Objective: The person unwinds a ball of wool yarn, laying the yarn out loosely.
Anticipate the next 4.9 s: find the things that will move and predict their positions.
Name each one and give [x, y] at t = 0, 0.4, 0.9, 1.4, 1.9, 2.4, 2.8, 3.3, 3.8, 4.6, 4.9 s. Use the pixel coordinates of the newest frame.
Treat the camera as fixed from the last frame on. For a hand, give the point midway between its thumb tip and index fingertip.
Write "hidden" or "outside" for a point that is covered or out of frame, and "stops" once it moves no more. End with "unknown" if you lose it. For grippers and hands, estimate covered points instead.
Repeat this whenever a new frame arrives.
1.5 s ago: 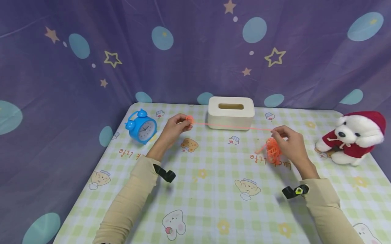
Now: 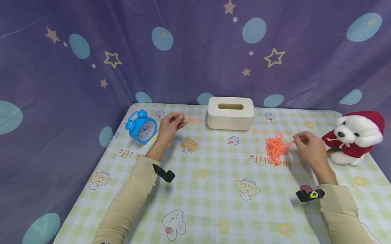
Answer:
orange wool yarn: [237, 128] [237, 139] [236, 141] [230, 140] [214, 139] [232, 131] [234, 129] [235, 130] [236, 134] [238, 139] [239, 141]
left hand: [179, 116] [180, 115] [184, 114] [185, 114] [186, 114] [183, 117] [187, 122] [193, 130] [195, 133] [195, 140] [198, 141]
right hand: [291, 137] [287, 140] [264, 131] [225, 134] [209, 139] [230, 133] [245, 131] [261, 132] [269, 136] stops

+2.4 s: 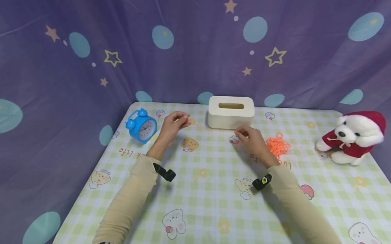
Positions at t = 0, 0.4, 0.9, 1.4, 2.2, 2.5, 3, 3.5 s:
orange wool yarn: [232, 131] [234, 128] [235, 130] [237, 134] [238, 139] [239, 140] stops
left hand: [184, 116] [188, 122] [193, 129] [195, 132] [196, 139] [198, 140] [202, 142] [202, 143]
right hand: [231, 133] [245, 130] [261, 131] [269, 135] [268, 138] [270, 137] [274, 137] [273, 138]

